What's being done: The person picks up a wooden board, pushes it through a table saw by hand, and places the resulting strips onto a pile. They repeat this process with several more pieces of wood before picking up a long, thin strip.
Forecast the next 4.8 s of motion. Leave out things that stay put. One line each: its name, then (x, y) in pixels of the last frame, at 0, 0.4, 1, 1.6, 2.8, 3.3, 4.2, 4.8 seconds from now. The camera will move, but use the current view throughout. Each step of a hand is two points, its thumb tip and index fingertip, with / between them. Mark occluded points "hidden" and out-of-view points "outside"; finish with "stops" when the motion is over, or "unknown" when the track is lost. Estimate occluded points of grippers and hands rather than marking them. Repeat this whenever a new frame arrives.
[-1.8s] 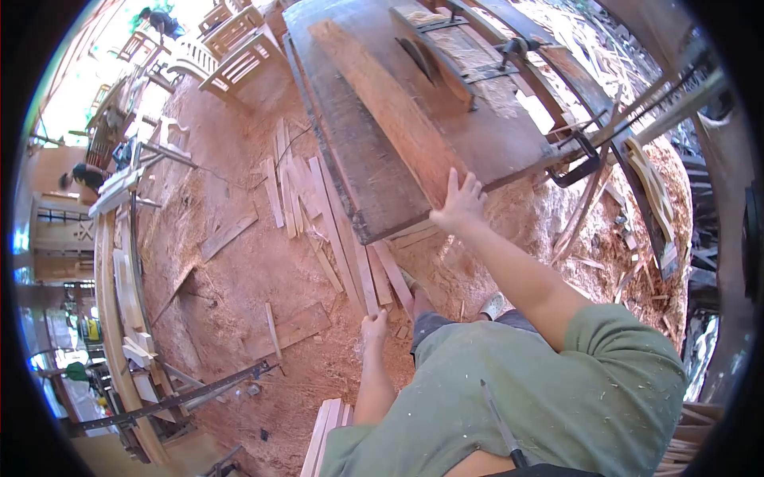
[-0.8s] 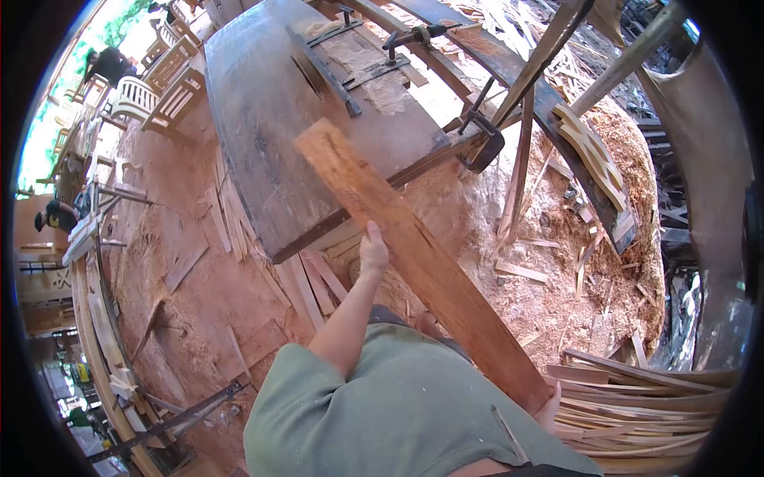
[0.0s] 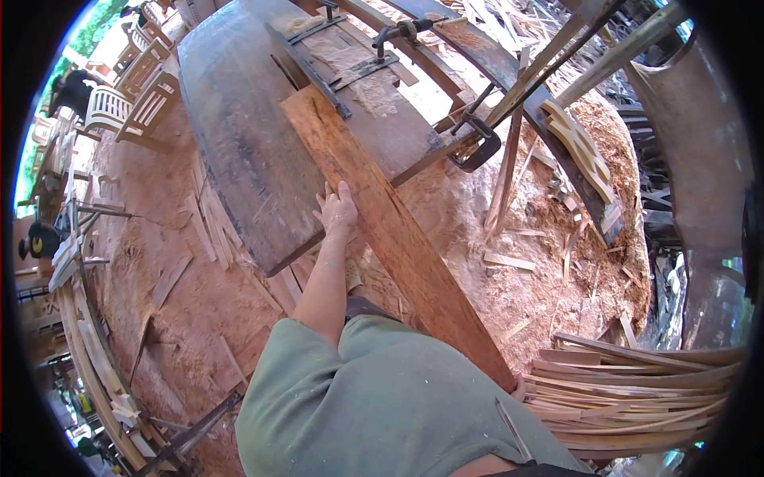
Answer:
wide reddish-brown wooden board: (394, 233) (385, 219) (377, 204) (367, 186) (347, 156) (336, 144) (333, 137) (342, 155)
left hand: (342, 182)/(331, 187) (337, 174)/(329, 182) (330, 162)/(324, 172) (320, 149)/(316, 161) (301, 120)/(302, 137) (295, 110)/(294, 125) (282, 91)/(279, 103) (326, 156)/(312, 158)
right hand: (524, 375)/(510, 372) (521, 366)/(502, 364) (514, 354)/(499, 352) (508, 346)/(500, 345) (491, 314)/(481, 314) (480, 300)/(464, 298) (471, 279)/(448, 274) (463, 272)/(438, 265)

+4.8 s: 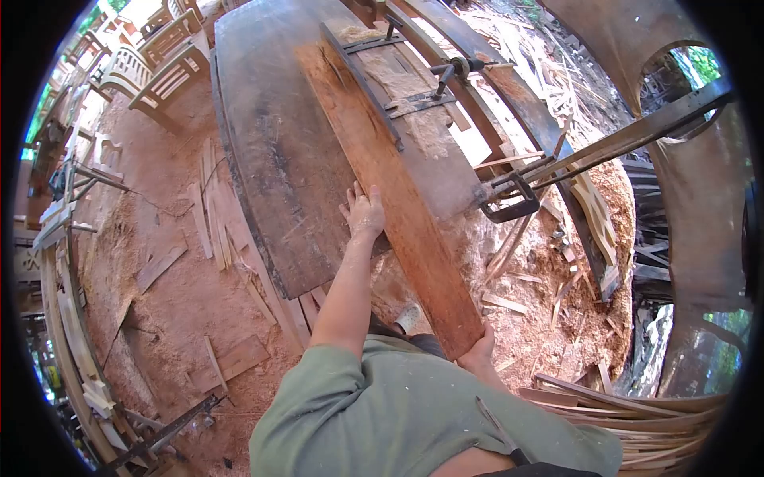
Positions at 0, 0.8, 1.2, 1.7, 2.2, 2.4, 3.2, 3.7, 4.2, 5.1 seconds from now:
wide reddish-brown wooden board: (392, 191) (385, 175) (377, 165) (374, 156) (374, 149) (363, 137) (357, 121) (356, 113) (352, 105) (347, 109)
left hand: (375, 188)/(355, 184) (366, 173)/(352, 176) (362, 162)/(344, 162) (354, 151)/(342, 155) unknown
right hand: (487, 321)/(465, 311) (476, 307)/(454, 299) (472, 296)/(452, 288) (466, 286)/(447, 278) (461, 273)/(442, 265) (458, 268)/(440, 261) (449, 248)/(431, 241) (441, 231)/(422, 225) (434, 217)/(415, 210) (411, 237)/(401, 254)

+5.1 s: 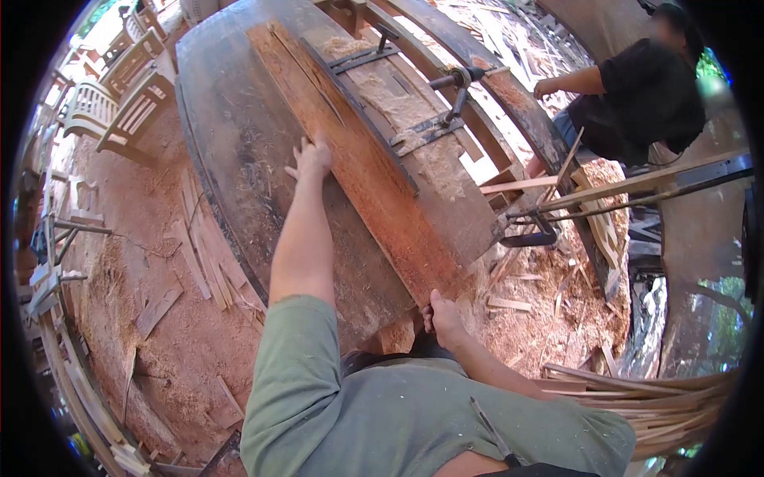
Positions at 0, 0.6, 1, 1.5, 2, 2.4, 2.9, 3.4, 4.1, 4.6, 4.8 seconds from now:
wide reddish-brown wooden board: (350, 153) (351, 157) (347, 149) (337, 134) (333, 125) (332, 117) (327, 111) (323, 105) (317, 94) (314, 91) (315, 87)
left hand: (318, 133)/(304, 139) (395, 253)/(371, 241) (390, 243)/(366, 231) (380, 226)/(357, 218) unknown
right hand: (436, 290)/(427, 309) (423, 295)/(420, 313) (419, 287)/(416, 302) (411, 270)/(407, 286) (403, 256)/(400, 273) (395, 244)/(393, 265) (388, 233)/(386, 253) (379, 220)/(379, 242) (368, 201)/(367, 219) (361, 189)/(360, 208) (358, 184)/(356, 201)

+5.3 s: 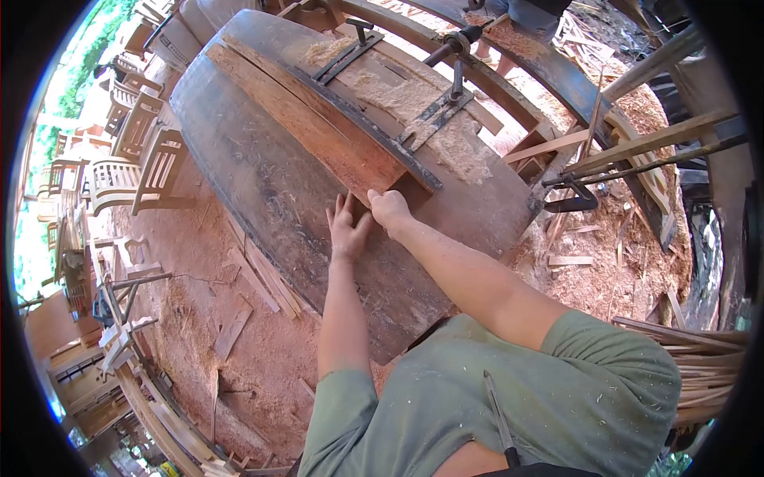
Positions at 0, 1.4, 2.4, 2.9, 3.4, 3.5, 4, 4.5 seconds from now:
wide reddish-brown wooden board: (306, 110) (303, 110) (292, 99) (287, 96) (262, 90) (253, 88) (213, 87) (229, 112)
left hand: (365, 210)/(353, 190) (363, 212)/(360, 206) (348, 195)/(342, 195) (342, 188)/(338, 186) (275, 229)/(277, 247) (275, 229)/(278, 247) (274, 229)/(277, 247) (266, 236)/(275, 246)
right hand: (368, 189)/(374, 203) (365, 190)/(370, 205) (349, 184)/(354, 181) (346, 170)/(352, 174) (318, 148)/(322, 155) (294, 149)/(307, 151) (236, 138)/(240, 118) (267, 187)/(266, 171)

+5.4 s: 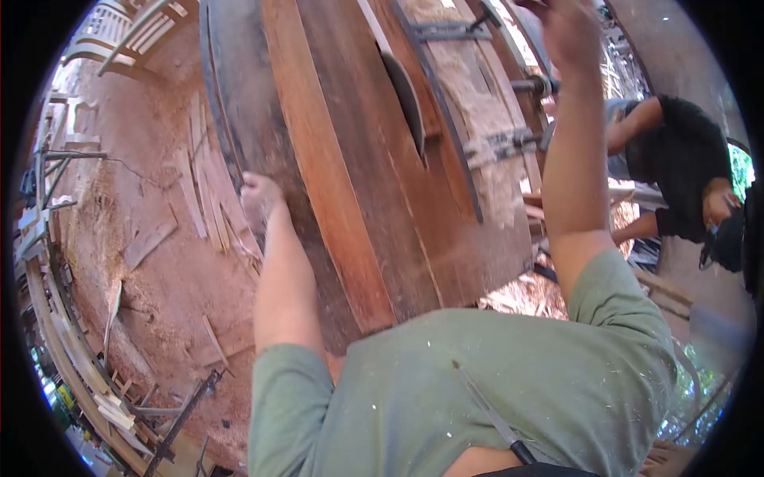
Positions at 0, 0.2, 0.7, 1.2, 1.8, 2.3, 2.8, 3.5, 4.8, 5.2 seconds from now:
wide reddish-brown wooden board: (314, 149) (314, 149) (314, 149) (314, 149) (314, 149) (314, 149) (314, 149) (314, 149) (326, 114) (352, 154)
long freshly sawn wooden strip: (392, 42) (392, 42) (372, 15) outside outside outside (275, 185) (294, 317) (280, 294) (300, 317)
left hand: (245, 173)/(251, 191) (245, 173)/(254, 194) (246, 174)/(256, 198) (246, 174)/(254, 197) (246, 179)/(258, 201) (248, 179)/(259, 196) (215, 216)/(243, 192) (322, 410)/(326, 391) (326, 364)/(313, 362) (326, 367)/(318, 366)
right hand: outside outside outside outside outside outside (318, 249)/(292, 257) (309, 318)/(303, 319) (346, 308)/(377, 278) (409, 335)/(434, 307)

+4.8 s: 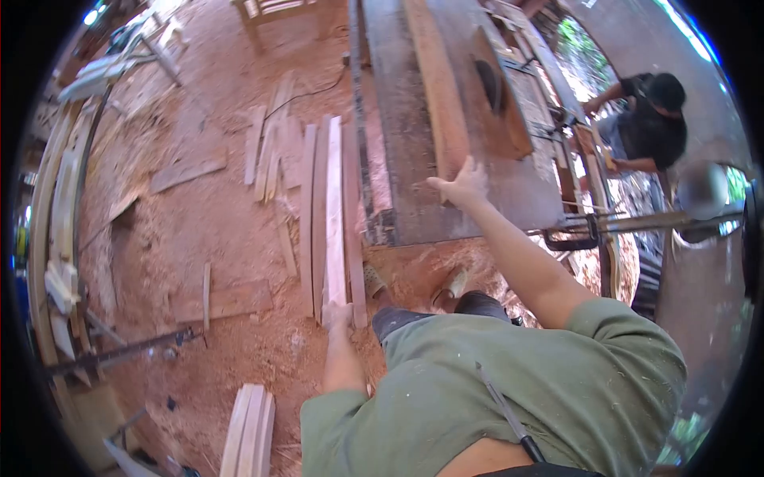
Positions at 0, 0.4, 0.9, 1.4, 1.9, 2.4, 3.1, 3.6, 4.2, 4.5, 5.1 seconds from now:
wide reddish-brown wooden board: (438, 78) (452, 108) (476, 241) (498, 289) (508, 265) (501, 257) (512, 239) (511, 225) (508, 214) (509, 206) (507, 197)
long freshly sawn wooden strip: (335, 215) (353, 233) (369, 271) (369, 271) (369, 271) hidden hidden hidden hidden hidden hidden
left hand: (355, 305)/(337, 306) (361, 297)/(347, 300) (481, 232)/(466, 240) (510, 274)/(492, 276) (522, 234)/(495, 230) unknown
right hand: (435, 180)/(469, 156) (476, 234)/(502, 204) (538, 365)/(530, 357) (531, 418)/(519, 414) (535, 414)/(520, 409) (525, 413)/(512, 407) (539, 398)/(526, 393) (540, 381)/(528, 376) (541, 368)/(528, 364) (542, 364)/(529, 359) (543, 355)/(529, 351)

